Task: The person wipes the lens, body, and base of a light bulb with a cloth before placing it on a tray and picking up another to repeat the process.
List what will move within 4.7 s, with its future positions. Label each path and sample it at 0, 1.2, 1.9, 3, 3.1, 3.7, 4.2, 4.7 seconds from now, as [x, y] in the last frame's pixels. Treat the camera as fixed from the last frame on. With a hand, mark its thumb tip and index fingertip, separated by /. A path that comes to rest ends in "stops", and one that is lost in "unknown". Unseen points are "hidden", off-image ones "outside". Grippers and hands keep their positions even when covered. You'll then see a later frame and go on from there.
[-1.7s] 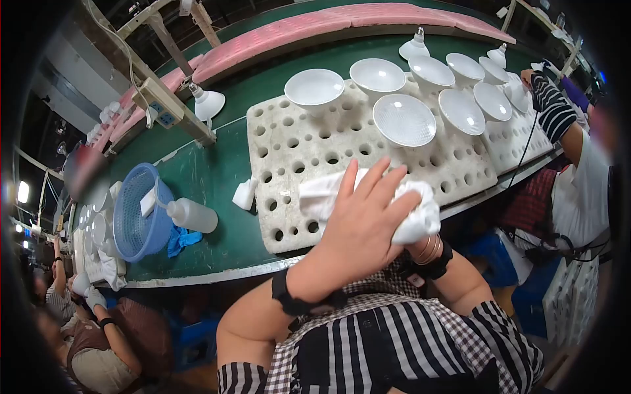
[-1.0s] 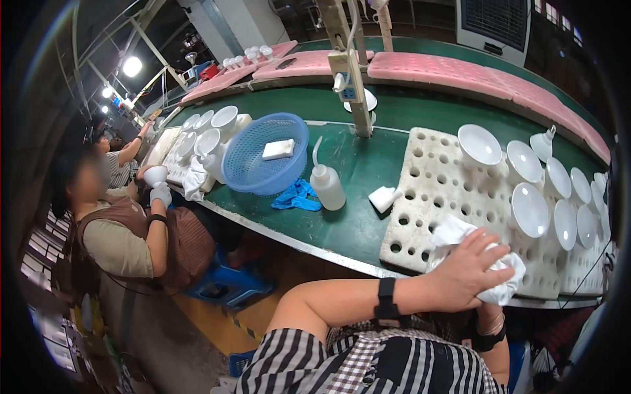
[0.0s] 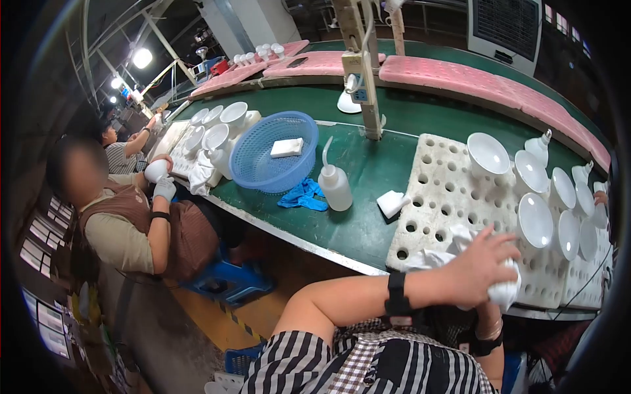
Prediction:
white cloth: [468, 261] [483, 212] [481, 243] stops
white light bulb: hidden [480, 277] [474, 271] [486, 271] [487, 264] [483, 256] [482, 284] [477, 277]
small white sponge: [392, 203] [392, 203] [401, 205] [468, 221] [463, 227] [499, 275] [502, 244] [451, 220]
left hand: [492, 287]/[512, 275] [471, 210]/[471, 192] [395, 213]/[397, 199] [468, 238]/[474, 218] [465, 244]/[469, 221] [482, 287]/[501, 273] [489, 272]/[506, 259] [451, 219]/[462, 205]
right hand: [466, 268]/[480, 246] [481, 270]/[484, 249] [471, 269]/[477, 254] [480, 267]/[484, 245] [474, 270]/[489, 245] [472, 268]/[478, 253] [480, 263]/[479, 250] [486, 264]/[481, 247]

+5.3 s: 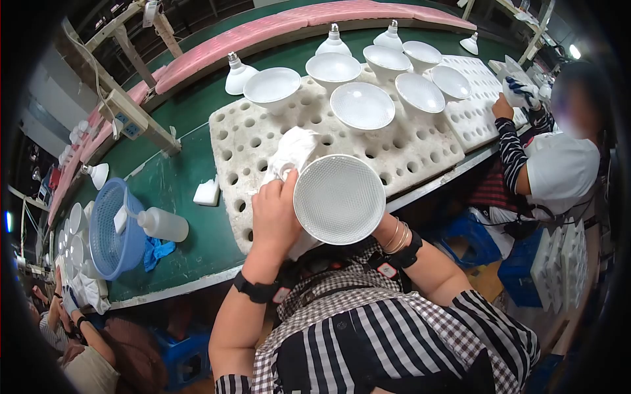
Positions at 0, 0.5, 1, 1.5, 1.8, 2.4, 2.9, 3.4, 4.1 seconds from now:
white cloth: [291, 158] [307, 163] [272, 177] [310, 169] [280, 175] [290, 155] [271, 190] [300, 151] [258, 176]
white light bulb: [339, 199] [337, 198] [335, 198] [330, 205] [331, 192] [326, 202] [350, 180] [326, 202] [337, 203]
left hand: [299, 202]/[292, 177] [368, 209]/[370, 192] [264, 153]/[257, 138] [302, 151]/[305, 122] [270, 183]/[270, 153] [296, 166]/[292, 150] [265, 195]/[267, 178] [312, 174]/[309, 145] [263, 182]/[249, 157]
right hand: [330, 195]/[323, 176] [324, 196]/[323, 174] [328, 202]/[329, 186] [322, 205]/[322, 186] [326, 196]/[324, 175] [321, 204]/[323, 191] [343, 182]/[337, 161] [320, 207]/[319, 192] [331, 193]/[318, 176]

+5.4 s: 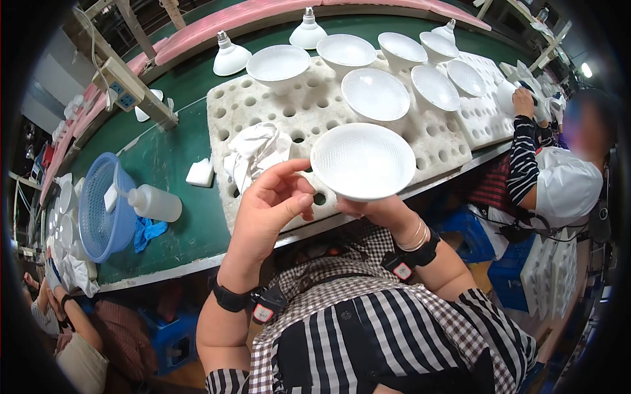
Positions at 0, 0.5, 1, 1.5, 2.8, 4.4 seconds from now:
white cloth: [256, 154] [256, 154] [256, 154] [256, 154] [251, 140] [389, 215]
white light bulb: [362, 164] [344, 178] [340, 181] [332, 171] [363, 171] [328, 173]
left hand: [309, 195]/[310, 165] [313, 202]/[310, 171] [324, 209]/[312, 171] [342, 214]/[350, 167] [261, 165]/[252, 141] [367, 224]/[386, 196]
right hand: [337, 199]/[333, 164] [344, 217]/[332, 207] [357, 218]/[372, 151] [339, 208]/[350, 185] [373, 214]/[389, 131] [349, 222]/[351, 176]

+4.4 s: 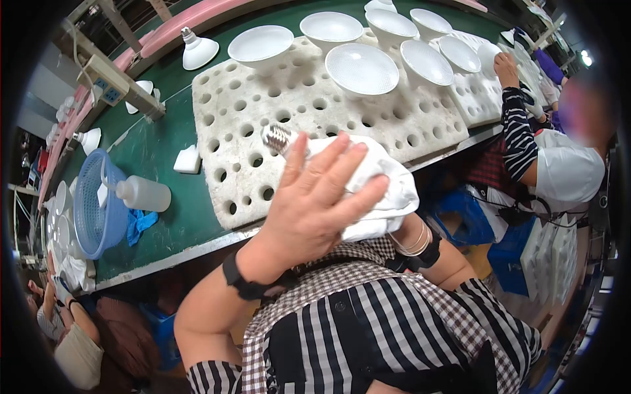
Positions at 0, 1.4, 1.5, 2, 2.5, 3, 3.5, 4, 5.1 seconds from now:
white cloth: [375, 192] [264, 108] [270, 124] stops
white light bulb: [311, 151] [366, 178] [366, 178] [357, 199] [357, 207] [361, 201] [216, 76] [206, 46] [167, 56]
white light bulb: [260, 46] [260, 46] [260, 46] [260, 46] [260, 46] [260, 46] [260, 46] [260, 46] [229, 25]
left hand: [352, 203]/[371, 171] [268, 123]/[248, 100] [268, 133]/[248, 103] [327, 178]/[343, 168] [313, 176]/[318, 152] [303, 134]/[307, 145] [150, 49]/[168, 49] [192, 36]/[186, 37] [251, 55]/[231, 6]
right hand: [336, 202]/[335, 153] [414, 143]/[332, 139] [411, 141]/[328, 146] [380, 147]/[316, 170] [379, 152]/[317, 186] [407, 173]/[351, 156] [389, 155]/[361, 136] [386, 125]/[385, 115] [374, 138]/[375, 124]

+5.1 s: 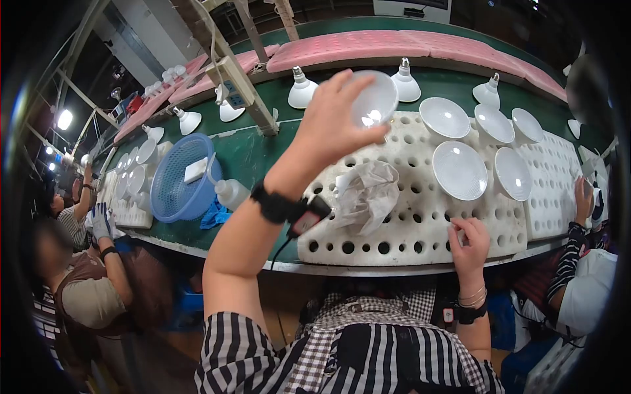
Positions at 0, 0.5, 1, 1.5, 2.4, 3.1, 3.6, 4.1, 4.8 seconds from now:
white cloth: [367, 197] [367, 197] [358, 208] [392, 213] [365, 199] stops
white light bulb: [369, 99] [420, 261] [417, 244] [393, 246] [375, 241] [384, 249] [406, 235] [414, 226] [400, 246]
left hand: [381, 137]/[374, 82] [383, 231]/[379, 179] [356, 213]/[359, 202] [407, 204]/[394, 198] [371, 234]/[369, 208] [385, 220]/[385, 200] [398, 247]/[390, 200] [391, 246]/[397, 211] [375, 250]/[391, 223]
right hand: [449, 233]/[454, 221] [408, 270]/[407, 234] [410, 245]/[411, 219] [394, 247]/[399, 234] [394, 247]/[396, 235] [394, 248]/[398, 236] [420, 242]/[424, 224] [420, 249]/[438, 205] [409, 270]/[416, 217]

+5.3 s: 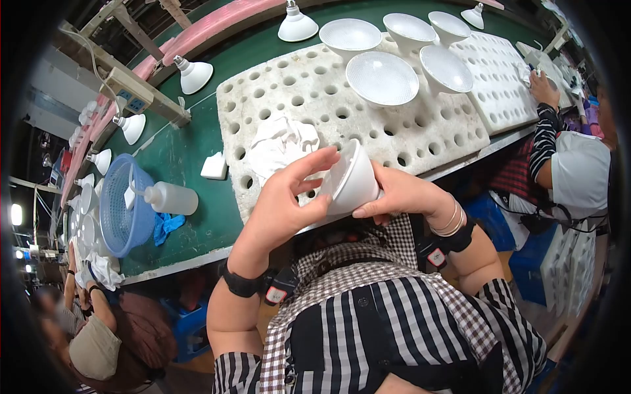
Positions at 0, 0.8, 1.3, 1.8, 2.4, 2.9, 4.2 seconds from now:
white cloth: [282, 146] [282, 146] [298, 145] [339, 131] [256, 138] stops
white light bulb: [351, 180] [347, 177] [346, 156] [342, 171] [308, 164] [309, 167] [320, 163]
small white sponge: [214, 166] [214, 166] [214, 166] [214, 166] [215, 164] hidden [269, 154]
left hand: [326, 195]/[328, 149] [329, 193]/[326, 137] [285, 140]/[282, 115] [324, 138]/[321, 123] [219, 171]/[211, 158] [263, 163]/[262, 143] [285, 171]/[286, 157]
right hand: [362, 204]/[350, 150] [373, 178]/[349, 138] [375, 175]/[362, 124] [369, 177]/[357, 147] [344, 190]/[343, 148] [342, 193]/[336, 155] [352, 198]/[342, 159]

